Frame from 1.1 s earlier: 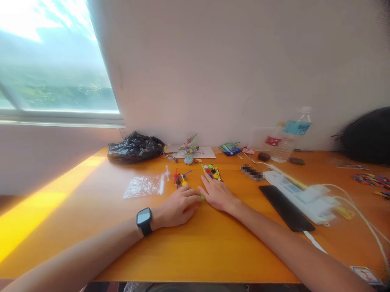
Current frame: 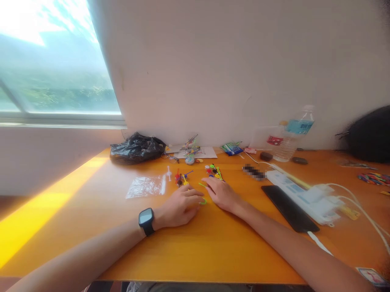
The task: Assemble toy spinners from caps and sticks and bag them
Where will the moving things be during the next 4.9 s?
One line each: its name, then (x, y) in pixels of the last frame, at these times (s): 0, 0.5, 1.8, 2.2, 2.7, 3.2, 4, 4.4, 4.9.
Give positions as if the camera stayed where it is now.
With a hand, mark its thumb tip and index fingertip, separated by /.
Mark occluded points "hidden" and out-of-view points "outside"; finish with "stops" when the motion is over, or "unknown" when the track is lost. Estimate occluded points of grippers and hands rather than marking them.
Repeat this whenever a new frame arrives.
green spinner cap: (203, 201) (203, 201) (205, 203) (205, 203) (204, 201) (203, 201) (202, 185) stops
green spinner stick: (202, 185) (198, 191) hidden hidden (206, 204) (203, 200) (202, 183) (201, 185) (205, 187)
bunch of blue, yellow and black spinners: (183, 180) (183, 180) (183, 180) (183, 180) (183, 180) (183, 180) (184, 180) (187, 182) (197, 190)
left hand: (197, 206)/(207, 204) (196, 199)/(203, 195) (200, 206)/(201, 208) (199, 206)/(202, 207) (192, 196)/(193, 199) (193, 197)/(195, 199) (186, 183)/(180, 177) (190, 190)/(190, 181) (194, 205)/(202, 186)
right hand: (207, 186)/(201, 182) (201, 195)/(199, 189) (203, 200)/(201, 200) (204, 199)/(204, 200) (207, 203)/(206, 198) (203, 204)/(206, 200) (203, 191)/(201, 187) (202, 195)/(196, 187) (205, 193)/(195, 181)

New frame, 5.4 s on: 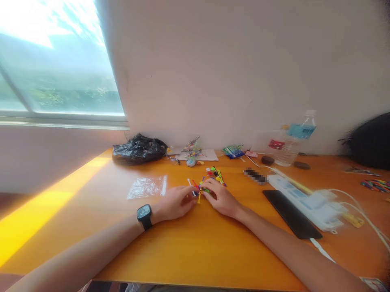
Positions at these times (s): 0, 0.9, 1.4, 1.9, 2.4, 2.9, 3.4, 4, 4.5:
clear zip bag: (147, 187) (147, 187) (153, 186) (152, 189) (151, 189) (153, 191) (169, 214) (168, 217) (173, 212)
green spinner stick: (206, 190) hidden hidden (204, 187) (202, 185) (201, 184) stops
left hand: (194, 200)/(199, 194) (178, 184)/(174, 183) (181, 182)/(184, 177) (187, 190)/(181, 190) (185, 188)/(187, 187) (185, 189)/(185, 184) (181, 186)/(180, 191) (179, 183)/(176, 192) (187, 180)/(175, 187)
right hand: (205, 192)/(198, 189) (207, 189)/(203, 194) (205, 200)/(200, 188) (204, 194)/(203, 181) (211, 192)/(204, 187) (209, 191)/(203, 189) (208, 190)/(202, 188) (208, 192)/(201, 189) (209, 188)/(202, 186)

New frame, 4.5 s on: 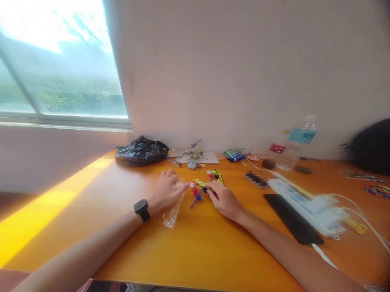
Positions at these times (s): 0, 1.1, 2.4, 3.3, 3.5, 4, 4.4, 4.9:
clear zip bag: (172, 211) (171, 220) (179, 225) (174, 229) (173, 230) (173, 228) (176, 229) (176, 233)
green spinner cap: (200, 184) hidden (203, 180) (202, 180) (201, 184) (200, 194) (196, 200) (190, 208)
green spinner stick: (200, 183) hidden (202, 175) (199, 179) (197, 183) hidden hidden hidden
bunch of blue, yellow and black spinners: (202, 191) (206, 181) (197, 183) (200, 186) (199, 190) (202, 198) (197, 206) (192, 211)
left hand: (187, 183)/(176, 189) (193, 207)/(190, 197) (198, 203)/(198, 199) (193, 209)/(193, 207) (189, 208)/(194, 208) (190, 205)/(195, 205) (193, 205)/(201, 206) (200, 217)/(202, 192)
right hand: (209, 190)/(203, 189) (215, 183)/(210, 182) (210, 199)/(199, 190) (211, 191)/(205, 191) (210, 192)/(205, 193) (209, 193)/(208, 196) (202, 200)/(201, 199) (199, 207)/(196, 203)

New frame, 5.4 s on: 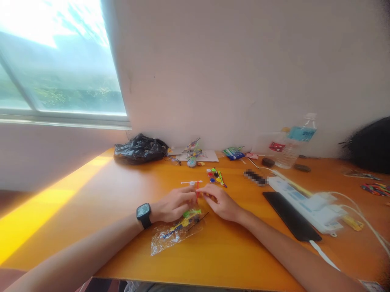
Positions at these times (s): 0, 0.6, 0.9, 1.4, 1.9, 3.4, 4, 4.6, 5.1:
clear zip bag: (177, 231) (185, 213) (187, 204) (189, 196) (193, 185) (191, 188) (194, 199) (191, 183) (192, 184)
green spinner cap: (188, 214) (189, 199) (186, 199) (184, 200) (188, 193) (187, 194) (190, 203) (185, 195) (186, 195)
white toy spinner: (192, 183) (192, 183) (192, 183) (192, 183) (192, 183) (192, 183) (192, 183) (193, 155) (193, 165)
red toy spinner: (198, 193) (205, 175) (202, 180) (196, 186) (206, 176) (197, 187) (204, 203) (198, 191) (199, 192)
bunch of blue, yellow and black spinners: (186, 222) (191, 203) (185, 203) (190, 197) (194, 193) (193, 193) (196, 204) (192, 194) (193, 193)
left hand: (192, 204)/(194, 210) (183, 189)/(188, 190) (177, 184)/(181, 184) (178, 190)/(180, 190) (201, 211)/(201, 190) (200, 198)/(201, 190) (202, 214)/(204, 205) (201, 203)/(203, 197) (201, 203)/(202, 196)
right hand: (204, 196)/(197, 196) (210, 183)/(207, 183) (211, 182)/(205, 184) (203, 193)/(202, 197) (212, 184)/(208, 186) (202, 160)/(199, 164) (195, 174)/(192, 172) (193, 154)/(192, 152) (194, 157)/(192, 158)

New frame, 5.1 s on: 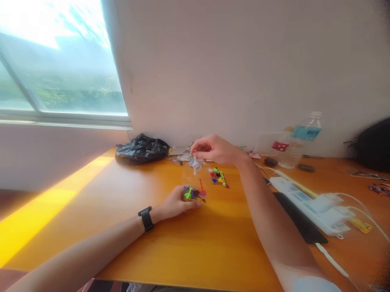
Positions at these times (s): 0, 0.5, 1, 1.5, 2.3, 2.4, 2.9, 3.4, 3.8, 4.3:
clear zip bag: (194, 184) (193, 183) (190, 181) (198, 189) (196, 197) (195, 197) (195, 196) (195, 191) stops
green spinner cap: (188, 195) (187, 194) (184, 188) (192, 193) (187, 199) (187, 199) (186, 199) (187, 194) stops
white toy spinner: (196, 165) (199, 184) (191, 183) (197, 188) (195, 196) (195, 196) (193, 195) (194, 190) (194, 191) hidden
red toy spinner: (202, 193) (202, 191) (199, 182) (206, 191) (202, 201) (202, 201) (201, 199) (202, 194) stops
bunch of blue, yellow and black spinners: (195, 194) (194, 192) (192, 186) (199, 193) (196, 205) (196, 205) (195, 203) (195, 197) stops
left hand: (203, 204)/(204, 197) (202, 201)/(203, 195) (200, 195)/(200, 185) (196, 186)/(194, 190) (187, 175)/(186, 171) (186, 175)/(185, 174) (184, 174)/(185, 174) (183, 173)/(183, 172) (184, 174)/(183, 175) (183, 173)/(182, 169)
right hand: (196, 156)/(194, 158) (203, 168)/(200, 170) (200, 167)/(200, 170) (203, 172)/(204, 173) (202, 176)/(199, 170) (203, 176)/(197, 168) (198, 174)/(192, 174) (202, 176)/(199, 171) (203, 173)/(200, 171) (183, 175)/(184, 173)

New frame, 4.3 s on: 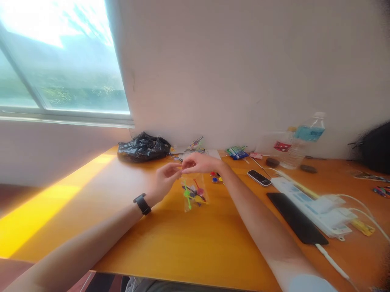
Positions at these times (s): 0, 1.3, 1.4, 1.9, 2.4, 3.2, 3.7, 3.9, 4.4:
clear zip bag: (195, 191) (193, 184) (193, 184) (193, 188) (192, 190) (192, 184) (193, 189) stops
green spinner stick: (188, 201) (191, 193) (191, 194) (187, 196) (184, 199) (188, 194) (187, 198) stops
red toy spinner: (200, 191) (200, 184) (200, 184) (198, 187) (197, 192) (197, 184) (198, 189) stops
bunch of blue, yellow and black spinners: (195, 195) (195, 188) (195, 188) (193, 191) (192, 196) (193, 188) (193, 192) stops
left hand: (185, 172)/(183, 168) (181, 171)/(182, 171) (181, 172)/(182, 172) (183, 171)/(182, 171) (184, 171)/(188, 177) (184, 172)/(184, 171) (183, 174)/(186, 173) (185, 173)/(187, 173) (187, 173)/(186, 179)
right hand: (184, 173)/(185, 172) (195, 164)/(191, 163) (195, 163)/(190, 162) (183, 172)/(188, 173) (189, 172)/(193, 172) (194, 167)/(190, 167) (186, 173)/(188, 176) (187, 174)/(188, 175) (195, 174)/(197, 174)

